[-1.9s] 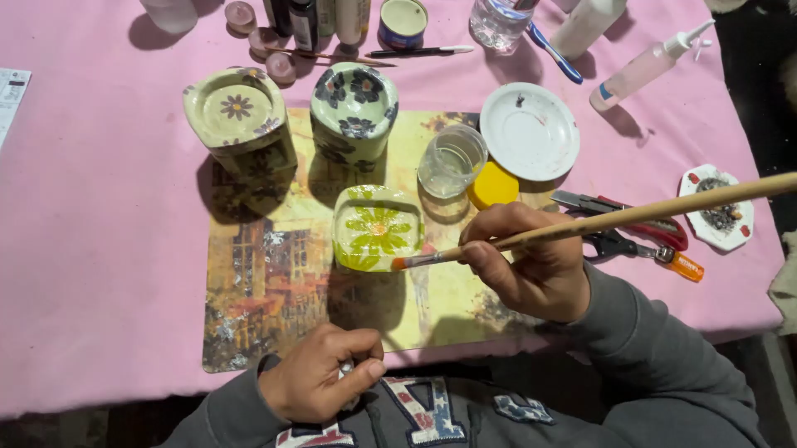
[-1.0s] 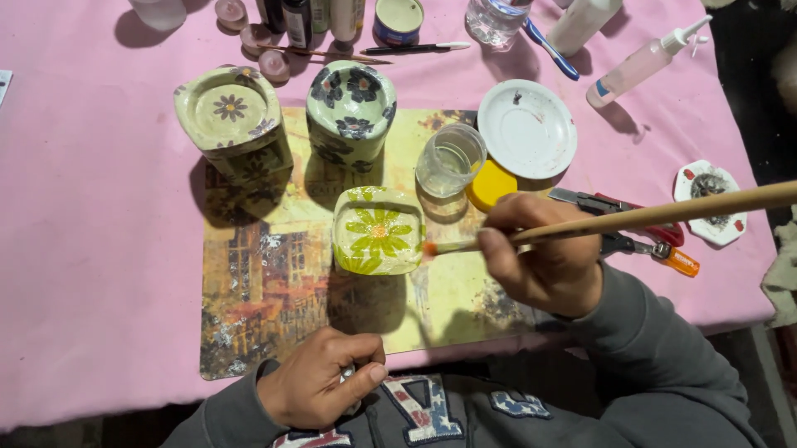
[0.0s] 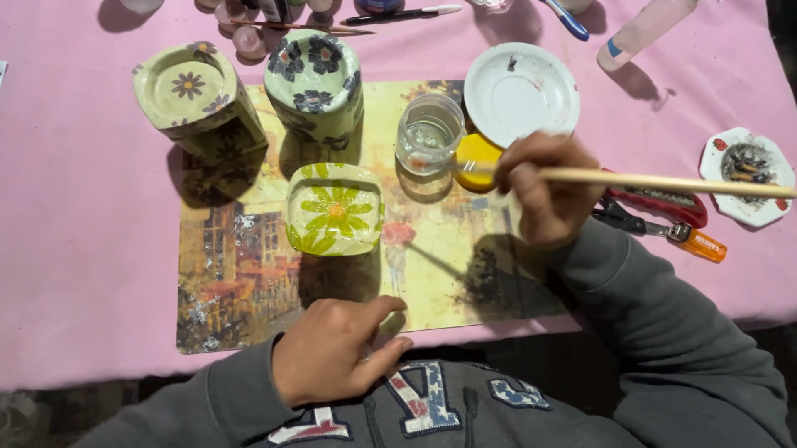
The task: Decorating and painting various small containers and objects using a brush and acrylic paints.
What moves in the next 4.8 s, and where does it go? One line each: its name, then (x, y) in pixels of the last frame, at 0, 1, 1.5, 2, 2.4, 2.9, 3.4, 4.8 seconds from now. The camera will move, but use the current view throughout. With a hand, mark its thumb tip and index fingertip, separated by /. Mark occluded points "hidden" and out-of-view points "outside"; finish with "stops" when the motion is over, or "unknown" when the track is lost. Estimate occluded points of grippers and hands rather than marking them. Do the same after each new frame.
long wooden paintbrush with orange bristles: (598, 177) (570, 102) (567, 90) (533, 101) (524, 104) (542, 93) (543, 232) (512, 208)
crumpled white tissue: (326, 359) (359, 365) (360, 365) (361, 362) (361, 364) (358, 363) (360, 360) (364, 360)
left hand: (403, 345)/(401, 314) (399, 375)/(391, 366) (400, 373)/(392, 369) (400, 370)/(391, 369) (401, 369)/(392, 368) (400, 369)/(389, 368) (400, 370)/(389, 366) (402, 362)/(390, 364)
right hand: (511, 173)/(501, 174) (519, 102)/(511, 112) (509, 98)/(514, 107) (516, 101)/(506, 105) (506, 94)/(499, 112) (523, 85)/(514, 93) (501, 253)/(493, 245) (480, 227)/(475, 214)

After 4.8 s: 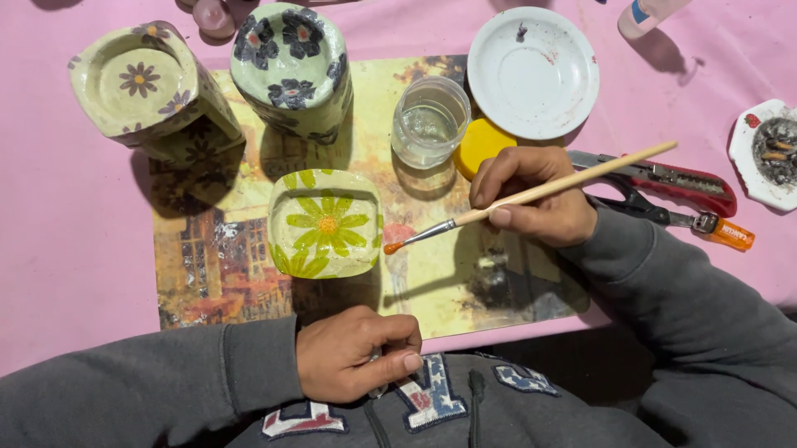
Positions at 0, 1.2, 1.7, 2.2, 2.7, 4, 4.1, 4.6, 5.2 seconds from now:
long wooden paintbrush with orange bristles: (530, 195) (540, 246) (538, 236) (526, 223) (521, 222) (517, 259) (513, 254) (511, 246) (512, 223)
right hand: (495, 216)/(489, 202) (481, 231)/(498, 230) (495, 219)/(502, 212) (477, 210)/(486, 204) (470, 215)/(480, 213) (462, 255)/(477, 254) (460, 265)/(480, 263) (453, 243)/(465, 240) (448, 228)/(457, 224)

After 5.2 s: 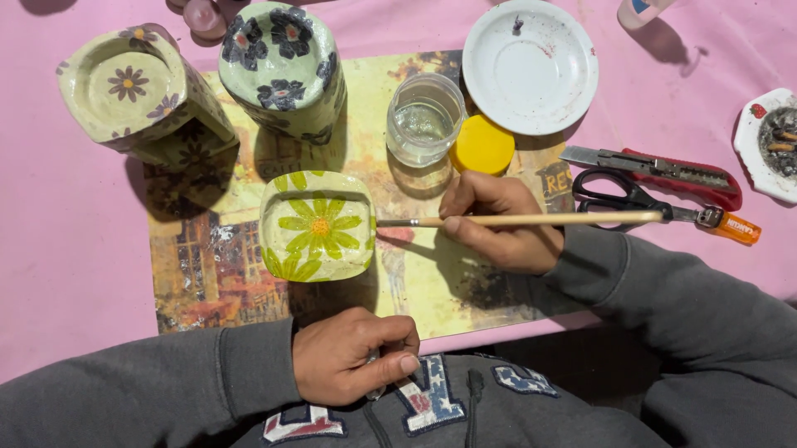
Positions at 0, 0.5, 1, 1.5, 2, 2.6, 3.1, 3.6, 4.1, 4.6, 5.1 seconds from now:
long wooden paintbrush with orange bristles: (511, 220) (510, 209) (508, 208) (516, 194) (557, 190) (539, 267) (522, 263) (531, 310) (508, 274) (504, 290) (501, 296)
right hand: (446, 226)/(455, 222) (449, 206)/(459, 206) (450, 208)/(458, 208) (465, 194)/(470, 193) (525, 180)/(524, 187) (499, 242)/(504, 244) (480, 236)/(483, 226) (465, 298)/(474, 297) (448, 268)/(451, 255) (445, 290)/(458, 273) (444, 299)/(453, 287)

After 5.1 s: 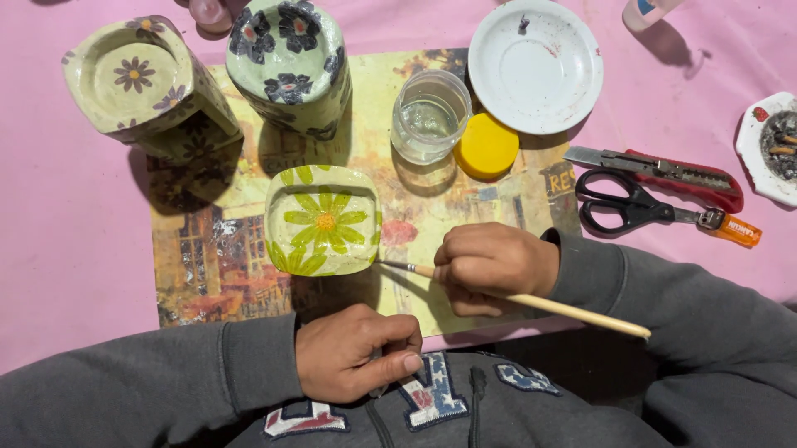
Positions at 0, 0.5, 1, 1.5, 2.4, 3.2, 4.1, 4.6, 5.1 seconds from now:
long wooden paintbrush with orange bristles: (506, 295) (504, 263) (505, 228) (511, 190) (542, 216) (586, 232) (514, 227) (492, 235) (409, 259)
square container with green daisy pattern: (324, 221) (324, 221) (324, 221) (324, 221) (324, 221) (324, 221) (324, 221) (320, 218) (288, 211)
crumpled white tissue: (377, 358) (378, 358) (377, 359) (379, 359) (378, 360) (354, 358) (297, 351) (297, 355) (310, 395)
left hand: (417, 364)/(404, 363) (416, 364)/(403, 363) (416, 364)/(401, 363) (419, 364)/(404, 363) (417, 367)/(404, 365) (392, 351)/(385, 346) (312, 309)/(317, 311) (312, 313)/(317, 317) (345, 384)/(335, 388)
right hand: (449, 297)/(458, 285) (445, 243)/(460, 238) (453, 213)/(459, 208) (453, 193)/(457, 195) (496, 196)/(508, 196) (568, 221)/(586, 202) (516, 242)/(488, 205) (476, 252)/(467, 233) (405, 280)/(392, 254)

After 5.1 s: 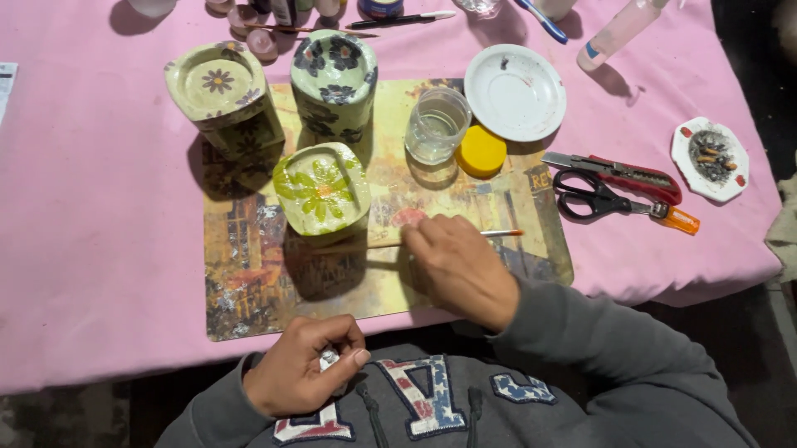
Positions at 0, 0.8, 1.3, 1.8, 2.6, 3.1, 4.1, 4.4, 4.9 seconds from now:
long wooden paintbrush with orange bristles: (421, 241) (517, 183) (455, 181) (446, 206) (577, 74) (555, 84) (523, 85) (490, 162) (469, 177)
square container with green daisy pattern: (323, 193) (313, 202) (312, 202) (302, 214) (292, 217) stops
crumpled white tissue: (331, 366) (330, 350) (328, 355) (328, 357) (368, 350) (388, 335) (390, 354) stops
left hand: (364, 355)/(353, 361) (365, 351)/(354, 353) (360, 359)/(352, 358) (361, 359)/(353, 356) (404, 345)/(394, 352) (423, 326)/(413, 334) (419, 318)/(413, 333) stops
right hand: (417, 261)/(407, 237) (493, 199)/(500, 186) (439, 195)/(446, 192) (428, 223)/(437, 214) (556, 74)/(556, 68) (502, 96)/(504, 95) (533, 58)/(520, 86) (494, 155)/(476, 168) (452, 173)/(442, 174)

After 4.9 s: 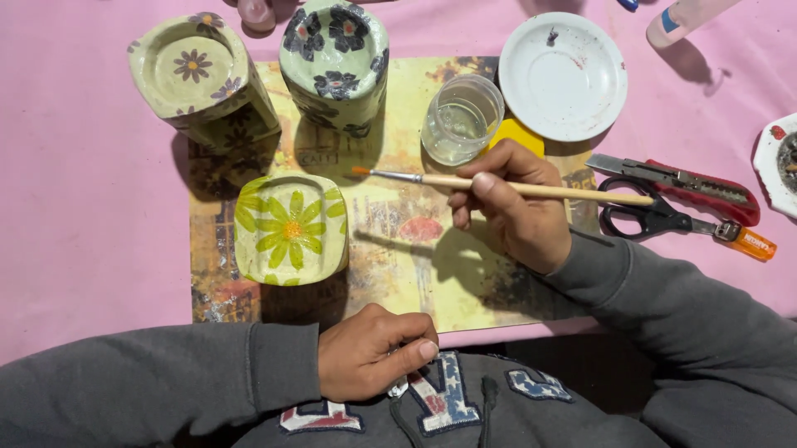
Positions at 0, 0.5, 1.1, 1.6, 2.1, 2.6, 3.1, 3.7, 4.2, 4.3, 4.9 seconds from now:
long wooden paintbrush with orange bristles: (502, 187) (493, 209) (497, 212) (496, 200) (480, 211) (479, 205) (531, 228) (583, 87) (624, 67) (621, 66) (582, 80)
crumpled white tissue: (397, 386) (397, 384) (398, 382) (398, 385) (397, 385) (398, 386) (397, 386) (397, 387) (397, 364) (397, 362) (400, 380)
left hand: (431, 348)/(423, 359) (431, 347)/(423, 359) (432, 345)/(424, 357) (431, 346)/(424, 358) (433, 348)/(423, 361) (432, 348)/(424, 359) (432, 350)/(424, 360) (430, 350)/(422, 360) (410, 381)/(426, 353) (406, 379)/(427, 351) (426, 344)/(436, 347)
right hand: (482, 181)/(469, 180) (472, 208)/(457, 205) (468, 217)/(457, 215) (481, 196)/(479, 214) (466, 202)/(455, 194) (456, 201)/(445, 200) (480, 230)/(473, 229) (505, 106)/(509, 105) (587, 61)/(570, 74) (577, 72)/(568, 71) (579, 62)/(566, 83)

